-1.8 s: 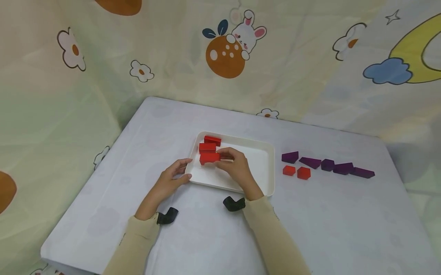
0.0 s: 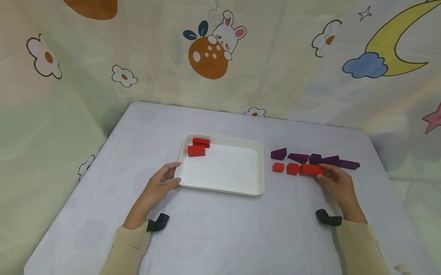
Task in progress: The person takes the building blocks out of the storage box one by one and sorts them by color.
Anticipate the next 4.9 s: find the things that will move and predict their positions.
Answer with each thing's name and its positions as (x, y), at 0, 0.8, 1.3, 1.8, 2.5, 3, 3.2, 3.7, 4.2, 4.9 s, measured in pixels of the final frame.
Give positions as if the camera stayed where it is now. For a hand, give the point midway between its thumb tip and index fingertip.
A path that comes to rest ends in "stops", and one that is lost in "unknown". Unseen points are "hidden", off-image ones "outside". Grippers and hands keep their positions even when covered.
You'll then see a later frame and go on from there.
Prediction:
thick red rectangular block: (196, 151) (196, 151) (196, 151) (196, 151) (196, 151) (197, 151) (200, 148) (230, 152) (281, 161) (334, 168)
right hand: (321, 170) (307, 160) (263, 145) (231, 143) (205, 149) (204, 149) (207, 147) (238, 151) (290, 159) (343, 167)

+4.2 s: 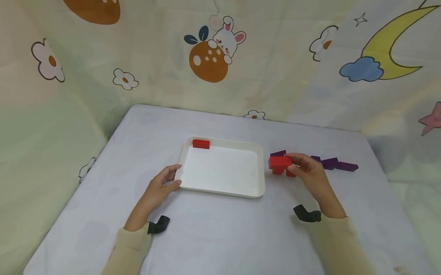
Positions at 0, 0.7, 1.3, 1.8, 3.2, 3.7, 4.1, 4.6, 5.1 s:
thick red rectangular block: (280, 163) (333, 170) (332, 175) stops
slim red rectangular block: (201, 144) (201, 144) (201, 144) (201, 144) (201, 144) (201, 145) (203, 147) (222, 149) (286, 165)
right hand: (289, 161) (341, 169) (341, 174) (343, 170) (212, 146) (209, 147) (209, 146) (231, 147) (297, 162)

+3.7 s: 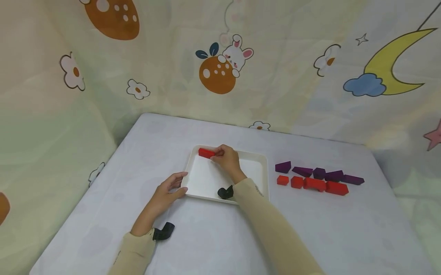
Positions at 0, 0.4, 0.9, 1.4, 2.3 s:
slim red rectangular block: (207, 154) (209, 156) (228, 158) (291, 175) (366, 190)
right hand: (214, 156) (214, 155) (237, 156) (302, 174) (376, 189)

